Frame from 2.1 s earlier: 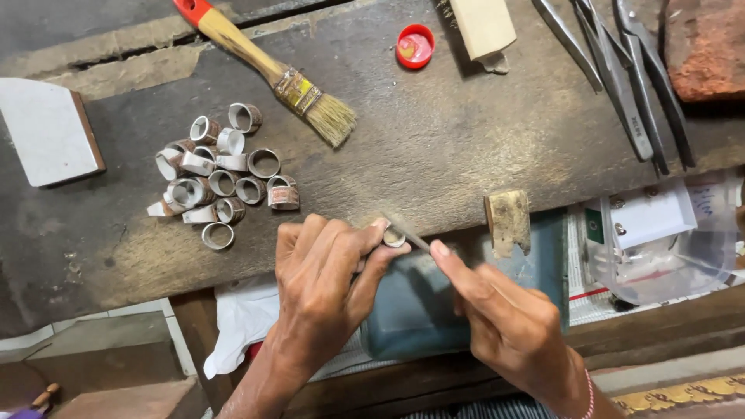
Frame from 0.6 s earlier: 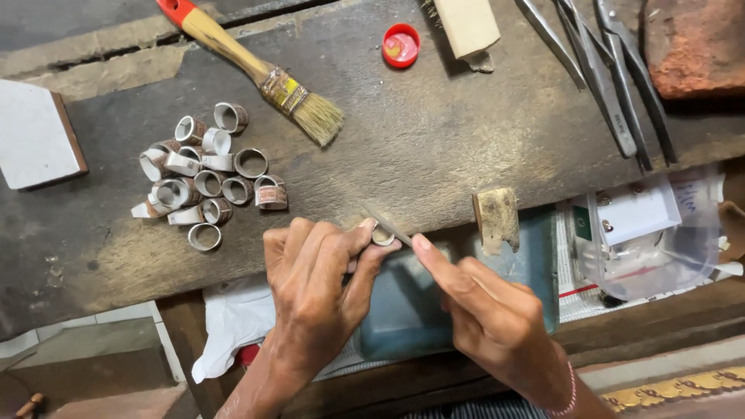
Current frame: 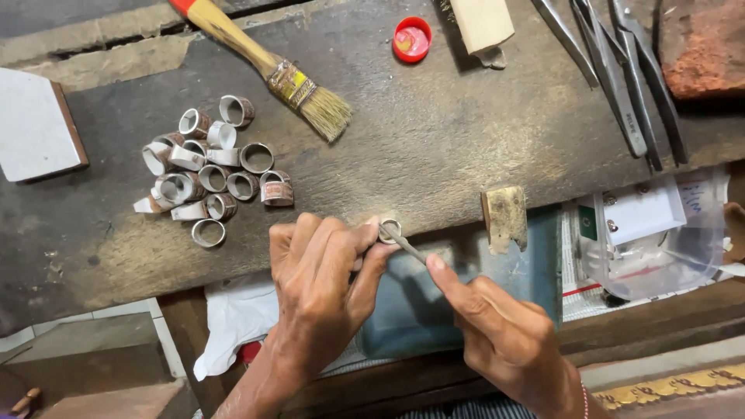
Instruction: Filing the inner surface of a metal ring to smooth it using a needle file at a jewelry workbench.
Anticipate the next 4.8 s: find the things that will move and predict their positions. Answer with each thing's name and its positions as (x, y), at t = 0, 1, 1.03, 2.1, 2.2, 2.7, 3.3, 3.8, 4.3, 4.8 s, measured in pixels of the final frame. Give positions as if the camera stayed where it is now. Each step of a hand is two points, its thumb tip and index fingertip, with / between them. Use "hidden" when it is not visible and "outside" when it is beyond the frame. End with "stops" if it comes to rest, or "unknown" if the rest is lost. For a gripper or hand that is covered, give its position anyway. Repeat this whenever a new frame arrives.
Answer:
needle file: (406, 246) (407, 214) (409, 212) (436, 277) (433, 277) (429, 266) (414, 267) (416, 261) (426, 263) (423, 262)
silver ring: (390, 230) (390, 242) (392, 246) (425, 272) (426, 272) (424, 278) (418, 276) (413, 276) stops
left hand: (391, 237)/(373, 238) (396, 256)/(381, 238) (398, 265)/(382, 242) (421, 302)/(420, 259) (423, 305)/(423, 260) (427, 312)/(420, 281) (423, 305)/(416, 272) (418, 300)/(409, 277) (413, 297)/(416, 248) (415, 300)/(412, 248)
right hand: (458, 294)/(433, 260) (441, 258)/(437, 221) (442, 259)/(438, 221) (436, 285)/(450, 274) (435, 287)/(450, 276) (432, 290)/(450, 271) (427, 287)/(443, 266) (429, 283)/(444, 261) stops

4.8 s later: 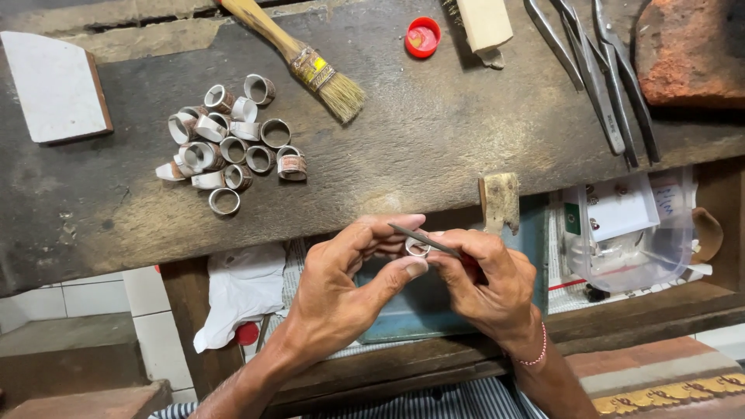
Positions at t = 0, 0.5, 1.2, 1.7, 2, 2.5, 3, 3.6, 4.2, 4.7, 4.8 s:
needle file: (425, 240) (419, 242) (419, 240) (422, 240) (421, 240) (417, 240) (429, 226) (426, 198) (419, 194) (411, 191) (411, 191)
silver ring: (418, 244) (414, 246) (418, 254) (424, 253) (424, 251) (422, 252) (409, 234) (378, 190) (372, 202) stops
left hand: (420, 268)/(418, 220) (420, 269)/(411, 217) (423, 272)/(418, 247) (425, 271)/(416, 243) (428, 269)/(419, 245) (429, 271)/(419, 245) (414, 251)/(408, 226) (395, 212)/(367, 171) (383, 208)/(369, 188) (396, 215)/(375, 192) (394, 215)/(375, 194)
right hand: (435, 260)/(446, 241) (434, 257)/(439, 240) (433, 262)/(442, 242) (440, 256)/(445, 243) (439, 256)/(443, 243) (438, 258)/(442, 242) (447, 257)/(450, 233) (448, 241)/(450, 209) (446, 240)/(442, 204) (438, 244)/(429, 205) (437, 244)/(428, 204)

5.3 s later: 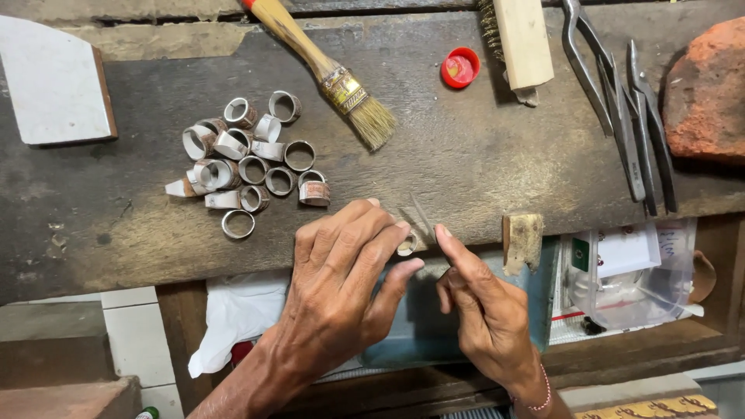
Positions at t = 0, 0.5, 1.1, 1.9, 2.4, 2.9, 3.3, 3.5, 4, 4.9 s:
needle file: (425, 219) (424, 224) (446, 248) (428, 259) (417, 258) (409, 253) (406, 251) (407, 252) (400, 249) (415, 253)
silver ring: (405, 244) (399, 241) (389, 240) (383, 246) stops
silver ring with brown patterned band: (314, 193) (314, 193) (338, 143) (324, 163) stops
left hand: (417, 258)/(404, 233) (405, 248)/(397, 230) (397, 252)/(400, 204) (380, 249)/(388, 218) (382, 250)/(386, 222) (388, 248)/(393, 227) (388, 250)/(393, 228) (388, 250)/(393, 228) (387, 251)/(392, 229) (391, 249)/(388, 224)
right hand: (453, 278)/(445, 236) (452, 277)/(449, 236) (473, 290)/(471, 266) (486, 302)/(455, 279) (490, 294)/(436, 272) (486, 292)/(432, 269) (482, 293)/(428, 268) (482, 292)/(429, 268) (461, 291)/(419, 262) (483, 288)/(438, 271)

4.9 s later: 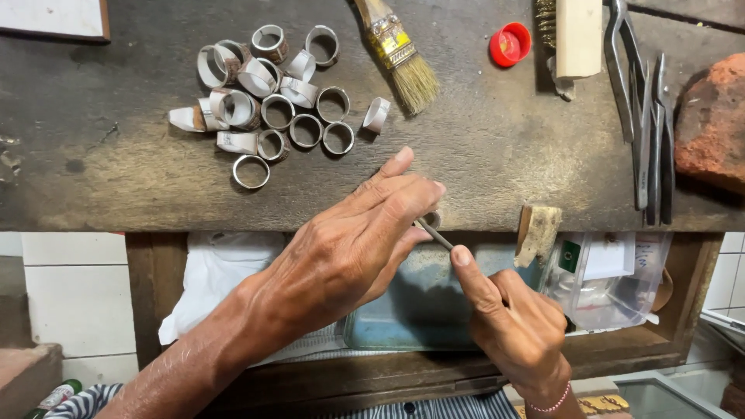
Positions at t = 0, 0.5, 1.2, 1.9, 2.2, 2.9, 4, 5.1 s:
needle file: (435, 235) (451, 242) (443, 235) (446, 233) (440, 239) (441, 238) (437, 233) (443, 238)
right hand: (500, 277)/(460, 256) (511, 286)/(477, 267) (505, 277)/(472, 259) (502, 272)/(470, 254) (505, 278)/(468, 260) (506, 276)/(470, 261) (510, 281)/(466, 255) (518, 283)/(473, 259)

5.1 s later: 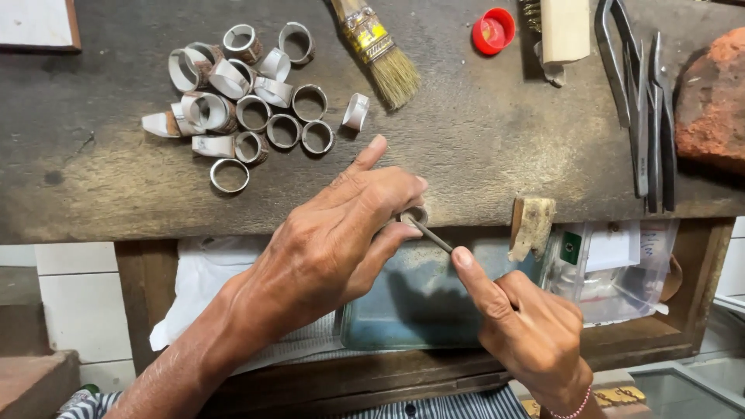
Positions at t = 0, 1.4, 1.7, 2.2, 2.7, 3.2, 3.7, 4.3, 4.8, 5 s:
needle file: (431, 235) (418, 224) (449, 229) (476, 257) (465, 272) (457, 275) (450, 271) (448, 260) (442, 259) (439, 257)
silver ring: (413, 216) (412, 218) (411, 221) (458, 273) (462, 293) (454, 289) (449, 285) (442, 286) (439, 285) (438, 280)
left hand: (418, 226)/(421, 191) (412, 221)/(418, 195) (421, 230)/(425, 193) (472, 310)/(463, 251) (458, 324)/(464, 284) (448, 314)/(448, 276) (448, 310)/(442, 273) (456, 306)/(446, 269) (451, 312)/(431, 278) (447, 308)/(423, 269)
right hand: (508, 278)/(461, 256) (497, 266)/(442, 241) (496, 265)/(487, 238) (476, 295)/(468, 279) (468, 303)/(464, 290) (462, 304)/(458, 288) (462, 297)/(453, 283) (459, 292)/(455, 273) (466, 296)/(449, 273) (460, 289)/(452, 273)

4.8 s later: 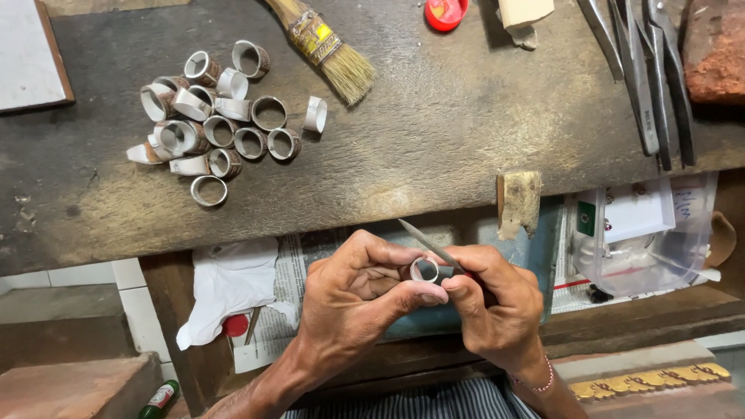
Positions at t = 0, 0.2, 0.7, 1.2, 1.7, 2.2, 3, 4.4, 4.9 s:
needle file: (428, 243) (423, 242) (379, 209) (376, 162) (429, 193) (425, 207) (423, 208) (414, 211) (392, 216)
silver ring: (425, 270) (422, 265) (409, 235) (400, 198) (397, 198) (400, 200) (401, 200) (406, 197) (386, 206)
left hand: (436, 296)/(415, 264) (431, 292)/(404, 256) (411, 260)/(394, 231) (400, 229)/(371, 207) (411, 210)/(390, 194) (412, 217)/(388, 192) (410, 217)/(389, 192) (405, 206)/(390, 195) (393, 221)/(373, 205)
right hand: (452, 278)/(439, 256) (445, 272)/(439, 256) (434, 230)/(415, 215) (423, 190)/(410, 162) (470, 259)/(456, 215) (476, 264)/(455, 225) (476, 261)/(453, 225) (479, 273)/(446, 232) (456, 268)/(427, 233)

